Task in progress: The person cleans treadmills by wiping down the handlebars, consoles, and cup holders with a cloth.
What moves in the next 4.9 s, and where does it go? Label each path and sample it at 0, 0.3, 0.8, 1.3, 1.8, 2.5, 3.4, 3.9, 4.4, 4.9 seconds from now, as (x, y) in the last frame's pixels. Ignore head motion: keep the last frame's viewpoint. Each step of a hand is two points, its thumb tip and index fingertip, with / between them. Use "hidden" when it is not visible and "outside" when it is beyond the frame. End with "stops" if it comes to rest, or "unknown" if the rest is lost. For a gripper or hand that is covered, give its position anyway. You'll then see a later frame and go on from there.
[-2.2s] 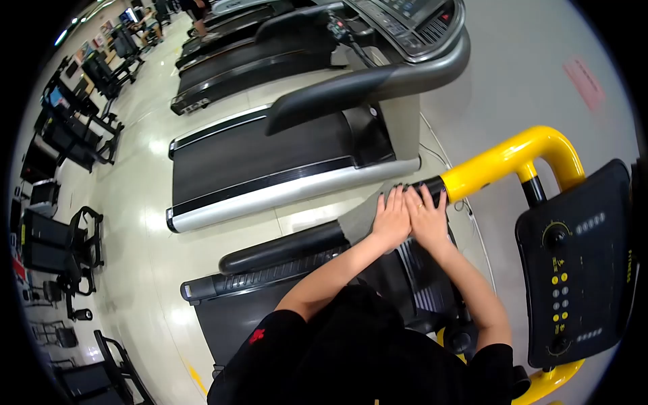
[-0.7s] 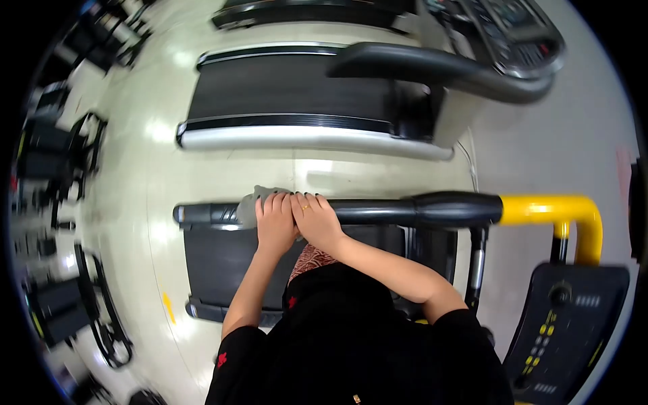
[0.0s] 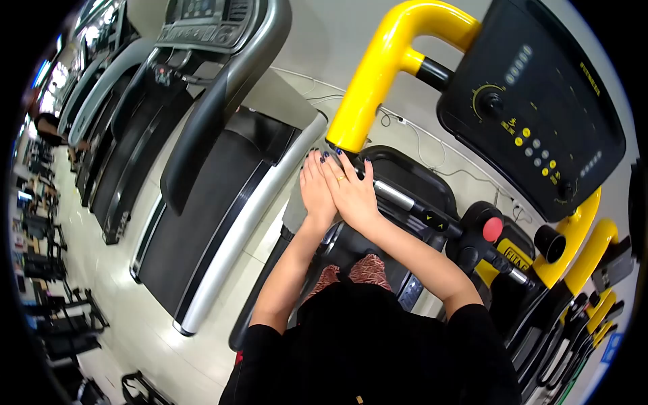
gray cleaning cloth: (300, 197) (351, 146) (337, 152) (375, 40) (349, 136) (352, 145) (374, 181) (433, 211) (440, 224) (435, 220)
left hand: (334, 171)/(317, 151) (355, 145)/(327, 119) (298, 172)/(298, 161) (349, 171)/(343, 153) (368, 211)/(370, 202) (365, 179)/(371, 168) (366, 189)/(382, 168) (422, 222)/(438, 205) (425, 231)/(446, 213) (425, 232)/(441, 208)
right hand: (334, 191)/(326, 165) (330, 200)/(335, 166) (313, 176)/(312, 161) (374, 45)/(376, 41) (322, 183)/(313, 165) (362, 215)/(356, 209) (370, 281)/(362, 276) (413, 307)/(406, 301) (424, 306)/(418, 303) (411, 278)/(406, 270)

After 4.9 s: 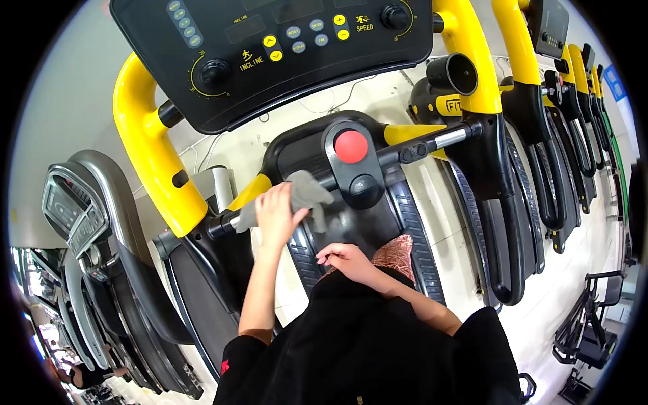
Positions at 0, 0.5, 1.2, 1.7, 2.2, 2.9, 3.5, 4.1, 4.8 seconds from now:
gray cleaning cloth: (298, 196) (304, 194) (307, 192) (297, 195) (299, 195) (315, 152) (332, 177) (354, 201) (356, 220)
left hand: (303, 212)/(289, 185) (295, 214)/(290, 188) (301, 211)/(291, 183) (326, 191)/(320, 168) (283, 213)/(279, 191) (315, 153)/(307, 159) (345, 189)/(334, 190) (386, 236)/(379, 223) (347, 211)/(346, 204)
right hand: (330, 257)/(319, 256) (331, 249)/(319, 247) (337, 243)/(328, 244) (346, 241)/(337, 240) (335, 246)/(326, 247) (362, 245)/(353, 244) (353, 245)/(345, 243) (352, 235)/(353, 218) (357, 210)/(357, 196)

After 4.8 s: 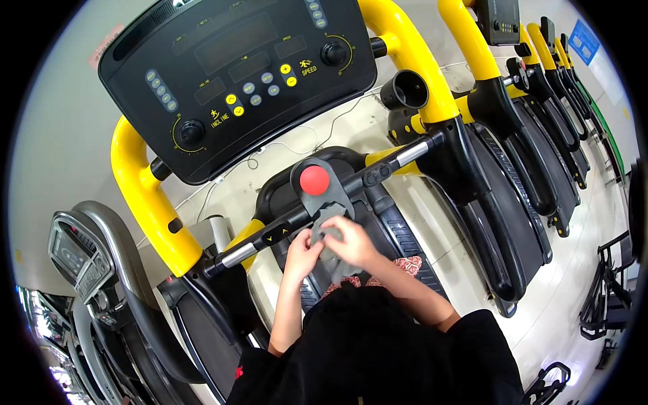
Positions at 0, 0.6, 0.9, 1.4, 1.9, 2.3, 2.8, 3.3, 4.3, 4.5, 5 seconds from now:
gray cleaning cloth: (330, 246) (326, 276) (356, 205) (358, 201) (374, 209) (384, 187) (399, 158) (377, 165) (416, 133) (393, 147) (410, 142)
left hand: (322, 239)/(321, 233) (309, 238)/(310, 244) (313, 224)/(311, 216) (270, 239)/(273, 231) (320, 228)/(324, 221) (329, 219)/(335, 214) (361, 192)/(364, 187) (361, 172)/(363, 166) (389, 175)/(385, 162) (389, 175)/(384, 161) (396, 165)/(394, 156)
right hand: (328, 236)/(326, 223) (313, 247)/(311, 243) (350, 194)/(356, 187) (347, 194)/(352, 188) (370, 202)/(378, 197) (379, 190)/(391, 177) (400, 174)/(397, 153) (388, 180)/(375, 169) (413, 147)/(407, 135) (391, 166)/(385, 157) (413, 163)/(404, 147)

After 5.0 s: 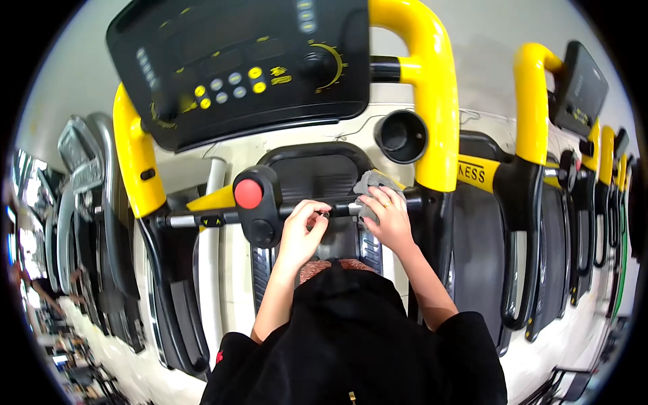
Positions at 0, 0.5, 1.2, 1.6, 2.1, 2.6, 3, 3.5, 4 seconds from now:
gray cleaning cloth: (375, 194) (412, 232) (421, 249) (459, 234) (421, 207) (422, 215) (435, 285) (422, 369) (426, 369)
left hand: (324, 219)/(327, 208) (395, 247)/(401, 225) (415, 201)/(422, 189) (426, 182)/(443, 181) (448, 230)/(459, 222) (446, 242)/(457, 231) (436, 307)/(447, 295) (422, 388)/(434, 383) (415, 383)/(437, 379)
right hand: (367, 218)/(363, 198) (401, 236)/(421, 221) (447, 272)/(453, 268) (486, 269)/(509, 263) (447, 226)/(458, 222) (448, 237)/(456, 243) (437, 301)/(449, 301) (425, 385)/(432, 380) (429, 379)/(434, 376)

